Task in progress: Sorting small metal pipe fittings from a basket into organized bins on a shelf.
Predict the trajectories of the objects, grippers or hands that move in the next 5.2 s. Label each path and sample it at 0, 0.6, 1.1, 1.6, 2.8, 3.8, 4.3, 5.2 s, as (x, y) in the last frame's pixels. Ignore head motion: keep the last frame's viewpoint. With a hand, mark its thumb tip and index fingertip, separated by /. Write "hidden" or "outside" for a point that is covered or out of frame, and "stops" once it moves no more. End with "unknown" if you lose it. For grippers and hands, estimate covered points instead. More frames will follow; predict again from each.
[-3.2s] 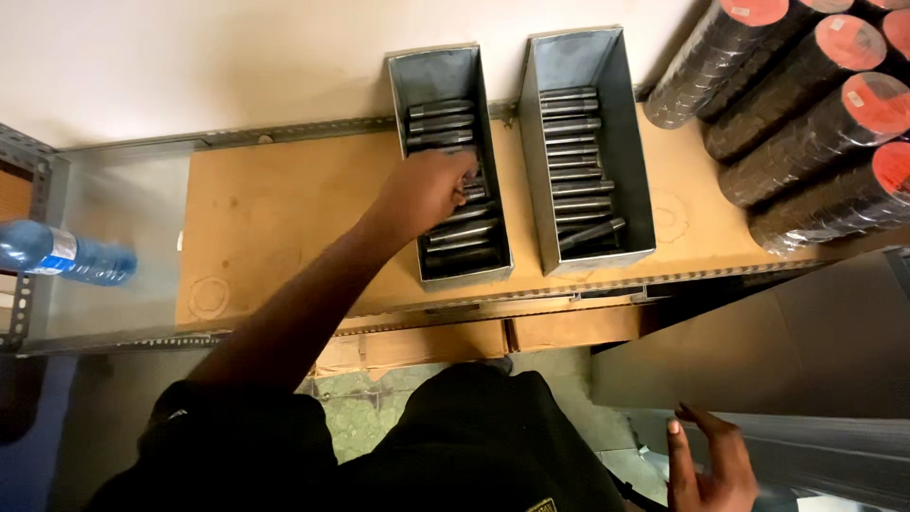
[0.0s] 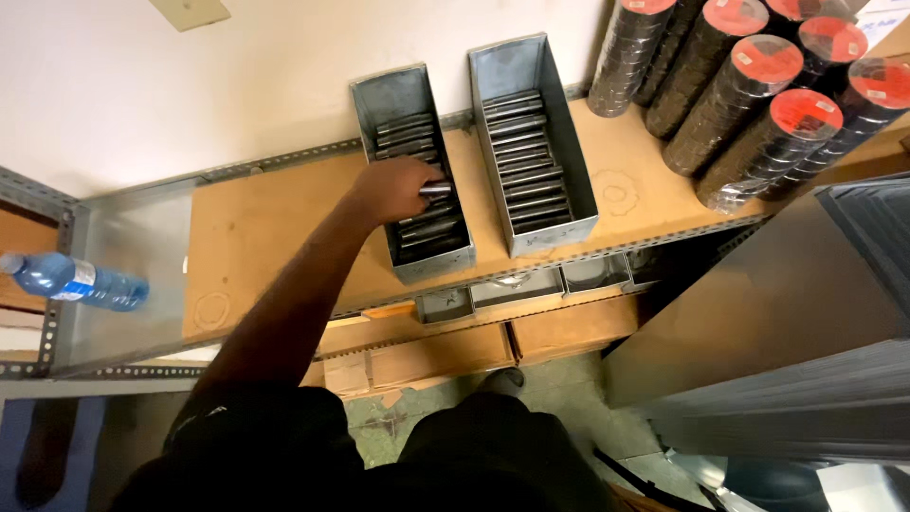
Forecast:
dark threaded pipe fitting: (434, 189) (443, 194) (439, 186) (428, 245) (488, 274) (407, 128) (434, 175) hidden
dark threaded pipe fitting: hidden hidden (758, 393) (473, 246) (525, 275) (429, 125) (439, 160) (554, 121)
dark threaded pipe fitting: hidden hidden (719, 425) (543, 255) (552, 269) (665, 289) (650, 292) (674, 329)
left hand: (430, 200)/(435, 189) (440, 205)/(452, 184) (437, 198)/(442, 179) (465, 257)/(445, 210) (509, 282)/(515, 240) (434, 148)/(427, 120) (438, 174)/(428, 168) (530, 122)/(539, 119)

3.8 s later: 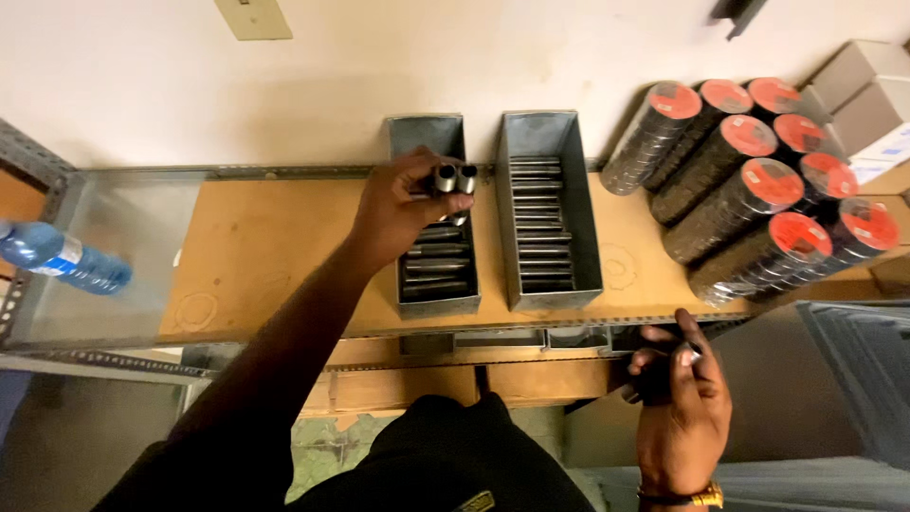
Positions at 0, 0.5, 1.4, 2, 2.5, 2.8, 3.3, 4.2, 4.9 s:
dark threaded pipe fitting: (445, 179) (451, 218) hidden hidden hidden hidden hidden hidden hidden
dark threaded pipe fitting: (466, 181) (459, 206) (568, 188) hidden hidden hidden hidden hidden hidden
dark threaded pipe fitting: (660, 375) (646, 375) (663, 416) (648, 387) (616, 341) (589, 252) hidden hidden hidden
left hand: (468, 203)/(465, 176) (455, 218)/(446, 211) (545, 184)/(555, 185) (550, 184)/(550, 194) (598, 357)/(609, 324) (584, 262)/(593, 248) (540, 201)/(541, 203) (590, 258)/(573, 258) outside
right hand: (684, 353)/(682, 315) (664, 358)/(665, 318) (685, 404)/(688, 363) (645, 385)/(682, 353) (600, 346)/(622, 338) (604, 352)/(670, 294) outside/(729, 508) outside outside

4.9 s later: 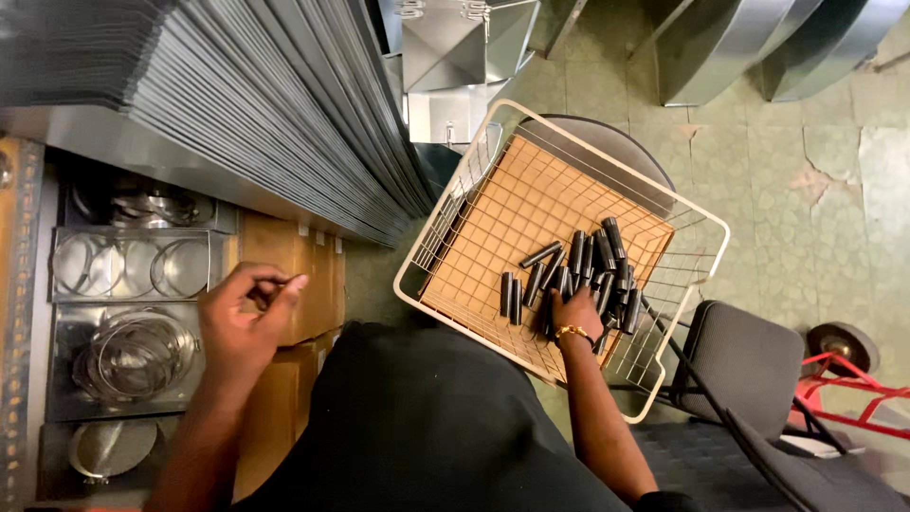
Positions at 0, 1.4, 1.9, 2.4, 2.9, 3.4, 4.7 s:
dark threaded pipe fitting: hidden (398, 285) (342, 300) (247, 325) outside outside hidden
dark threaded pipe fitting: (540, 255) (540, 255) (536, 248) (517, 209) (326, 233) (50, 313) hidden
left hand: (302, 282)/(289, 282) (420, 304)/(417, 275) (372, 314)/(361, 285) (271, 333)/(232, 313) outside outside outside
right hand: (550, 293)/(575, 301) (547, 281)/(552, 271) (539, 255)/(534, 244) (516, 207)/(520, 204) (337, 224)/(316, 225) (64, 322)/(58, 288) outside

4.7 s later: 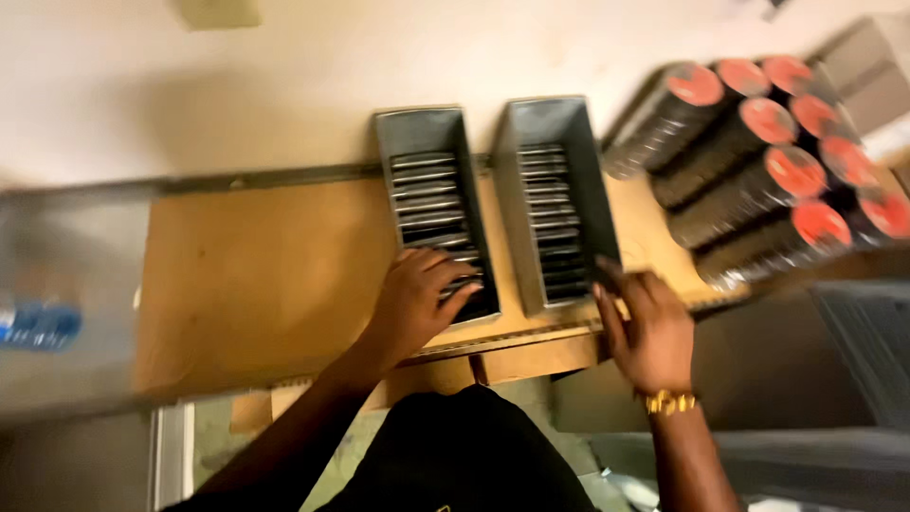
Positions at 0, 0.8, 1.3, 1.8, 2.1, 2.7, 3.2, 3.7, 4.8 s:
slim dark pipe fitting: outside outside outside outside outside outside (621, 415) (587, 215) hidden
left hand: (477, 288)/(475, 274) outside outside outside outside outside (618, 429)/(623, 400) (578, 239)/(581, 214) (657, 391)/(634, 382)
right hand: (597, 296)/(602, 270) outside outside outside outside outside outside/(674, 502) (676, 493)/(697, 459) outside

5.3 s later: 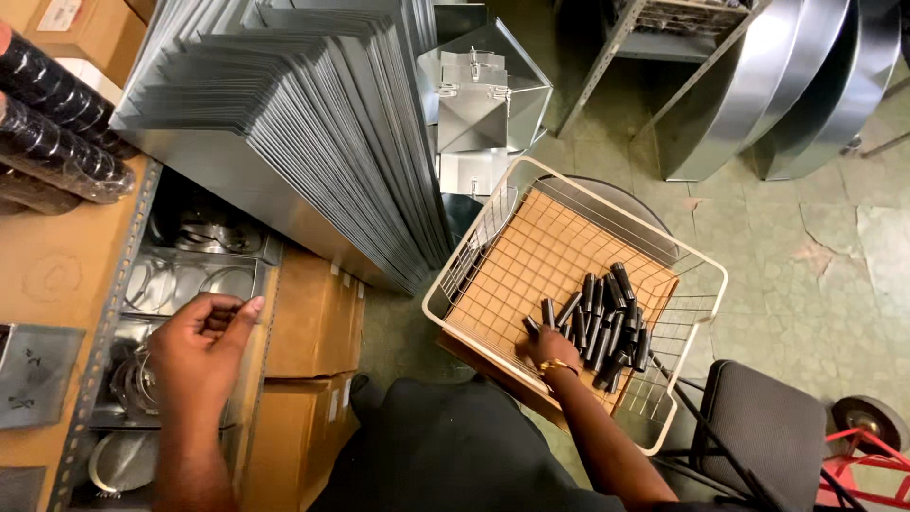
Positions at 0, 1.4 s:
slim dark pipe fitting: (533, 330) (308, 345)
left hand: (257, 303)/(247, 312) (287, 381)/(265, 347)
right hand: (523, 340)/(540, 342) (306, 364)/(302, 339)

